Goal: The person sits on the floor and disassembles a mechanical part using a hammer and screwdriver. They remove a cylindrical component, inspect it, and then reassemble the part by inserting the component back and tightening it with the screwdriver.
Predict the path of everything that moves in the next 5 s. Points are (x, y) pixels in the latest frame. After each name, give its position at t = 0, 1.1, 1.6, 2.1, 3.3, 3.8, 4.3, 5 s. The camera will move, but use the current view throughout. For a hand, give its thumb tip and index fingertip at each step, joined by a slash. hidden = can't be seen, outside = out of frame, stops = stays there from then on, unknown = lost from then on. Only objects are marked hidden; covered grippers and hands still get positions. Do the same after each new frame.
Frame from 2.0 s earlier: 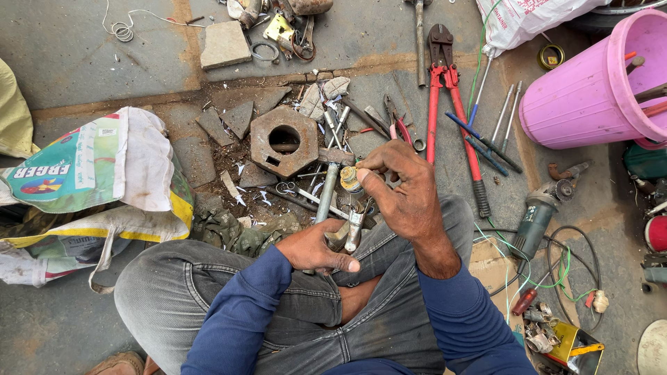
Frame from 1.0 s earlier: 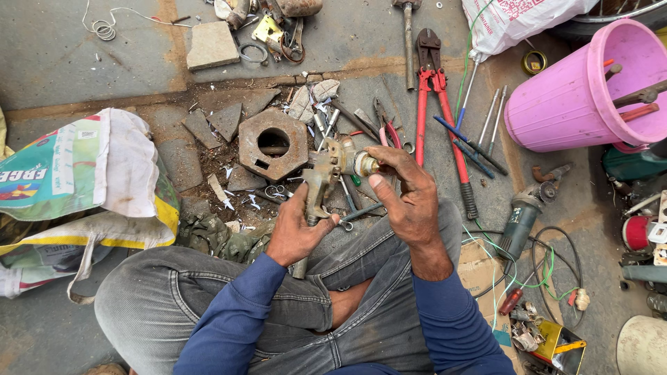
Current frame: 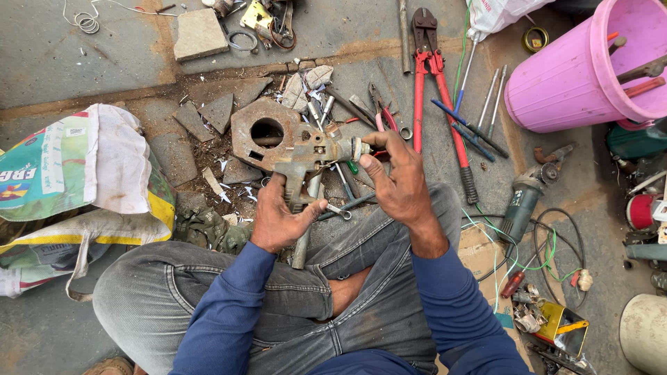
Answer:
metal valve part with brass cap: (307, 158) (200, 224) (220, 238) (233, 159) (273, 159) (271, 149) (254, 163) (247, 162)
left hand: (326, 202)/(303, 175) (217, 184)/(213, 187) (220, 215)/(215, 190) (256, 183)/(245, 189) (289, 177)/(283, 157) (286, 168)/(273, 152) (259, 179)/(248, 181) (253, 177)/(226, 178)
right hand: (357, 156)/(365, 142) (276, 259)/(277, 237) (288, 270)/(286, 239) (303, 252)/(305, 230) (306, 161)/(307, 138) (314, 147)/(325, 118) (350, 166)/(355, 153) (394, 166)/(403, 160)

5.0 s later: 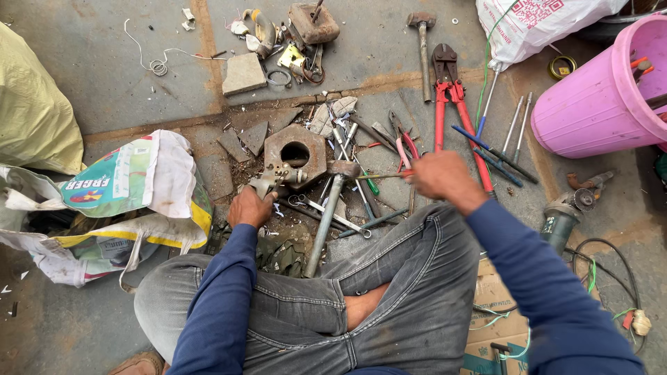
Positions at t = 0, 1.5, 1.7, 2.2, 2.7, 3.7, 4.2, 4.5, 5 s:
metal valve part with brass cap: (274, 178) (281, 177) (282, 177) (285, 177) (289, 176) (274, 177) stops
long red-handled screwdriver: (401, 175) (350, 210) (347, 215) (357, 196) (351, 176) (351, 200) (345, 209) (336, 213) (332, 214)
left hand: (279, 191)/(255, 192) (290, 185)/(287, 190) (292, 183)/(289, 191) (295, 190)/(281, 197) (295, 194)/(280, 196) (283, 182)/(281, 191) (285, 184)/(283, 189) (285, 183)/(285, 193) (288, 186)/(286, 198)
right hand: (411, 183)/(421, 177) (367, 235)/(358, 214) (362, 239)/(354, 215) (361, 211)/(358, 194) (363, 185)/(353, 176) (360, 219)/(365, 201) (353, 222)/(354, 207) (347, 231)/(345, 218) (337, 232)/(339, 218)

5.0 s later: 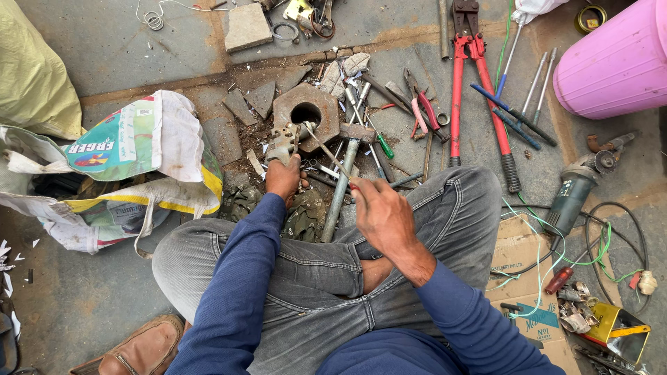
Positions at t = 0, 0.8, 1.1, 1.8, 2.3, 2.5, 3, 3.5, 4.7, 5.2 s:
metal valve part with brass cap: (286, 141) (320, 152) (292, 147) (297, 136) (284, 130) (285, 129) (271, 122) (289, 136) (296, 141) (282, 156)
long red-handled screwdriver: (348, 176) (367, 164) (377, 174) (384, 191) (380, 214) (376, 210) (377, 213) (367, 212) (369, 234) (363, 253)
left hand: (299, 149)/(297, 162) (329, 162)/(310, 175) (306, 156)/(290, 168) (306, 145)/(298, 134) (302, 137)/(298, 150) (301, 136)/(299, 150) (298, 143)/(301, 151) (306, 169)/(318, 172) (307, 171)/(335, 165) (327, 174)/(325, 156)
right hand: (353, 195)/(355, 181) (373, 184)/(375, 162) (381, 190)/(385, 169) (396, 220)/(401, 193) (392, 246)/(392, 222) (387, 242)/(387, 217) (386, 239)/(383, 214) (381, 244)/(383, 216) (389, 267)/(385, 238) (387, 282)/(385, 252)

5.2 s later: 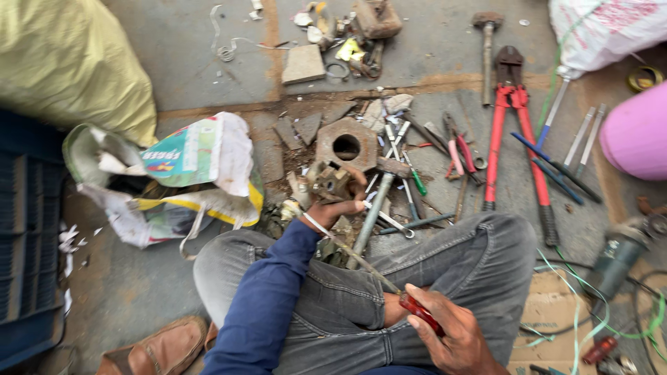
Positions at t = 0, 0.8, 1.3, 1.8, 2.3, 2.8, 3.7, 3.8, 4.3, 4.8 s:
metal valve part with brass cap: (324, 183) (324, 196) (326, 201) (326, 199) (314, 187) (306, 187) (324, 168) (327, 159) (338, 150) (333, 156)
long red-handled screwdriver: (390, 285) (386, 283) (400, 282) (399, 276) (381, 291) (383, 286) (401, 267) (405, 260) (420, 247) (409, 256)
left hand: (364, 205)/(364, 188) (370, 215)/(368, 209) (372, 226)/(370, 218) (372, 219)/(367, 215) (356, 184)/(347, 199) (331, 175)/(330, 177) (345, 186)/(341, 180) (344, 186)/(344, 180) (345, 178)/(344, 176) (339, 176)/(343, 180)
right hand: (412, 319)/(412, 288) (411, 323)/(401, 288) (428, 318)/(411, 283) (424, 308)/(409, 277) (404, 331)/(392, 297) (405, 320)/(394, 289) (420, 299)/(408, 266) (424, 290)/(412, 260) (446, 271)/(423, 248) (415, 288)/(415, 259)

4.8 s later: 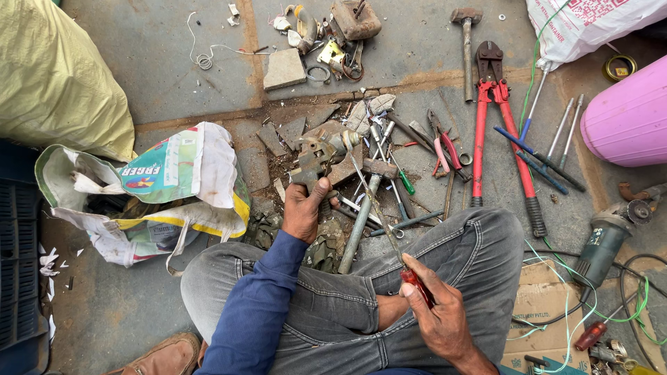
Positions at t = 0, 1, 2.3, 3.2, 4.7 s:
metal valve part with brass cap: (317, 159) (316, 173) (293, 170) (289, 161) (273, 167)
long red-handled screwdriver: (398, 256) (389, 259) (346, 255) (369, 242) (309, 251)
left hand: (324, 180)/(328, 184) (332, 191)/(337, 189) (301, 183)/(314, 190) (286, 172)/(308, 188) (282, 184)/(307, 194)
right hand: (405, 288)/(405, 259) (393, 295)/(393, 271) (347, 285)/(352, 253) (373, 271)/(368, 235) (300, 276)/(310, 245)

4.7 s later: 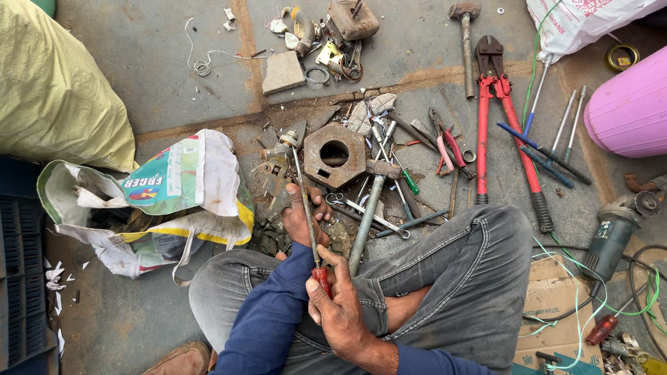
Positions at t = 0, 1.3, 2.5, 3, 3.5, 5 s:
metal valve part with brass cap: (276, 172) (298, 170) (358, 211) (318, 177) (317, 169) (312, 160)
long red-handled screwdriver: (316, 255) (402, 232) (387, 239) (415, 228) (422, 179) (378, 199)
left hand: (286, 189)/(312, 197) (313, 189)/(311, 186) (333, 205)/(328, 193) (341, 188)/(330, 196) (333, 177)/(317, 173) (318, 169)/(331, 179)
right hand: (309, 281)/(317, 249) (420, 257)/(401, 227) (385, 251)/(390, 219) (415, 243)/(417, 218) (415, 190)/(422, 171) (380, 213)/(379, 194)

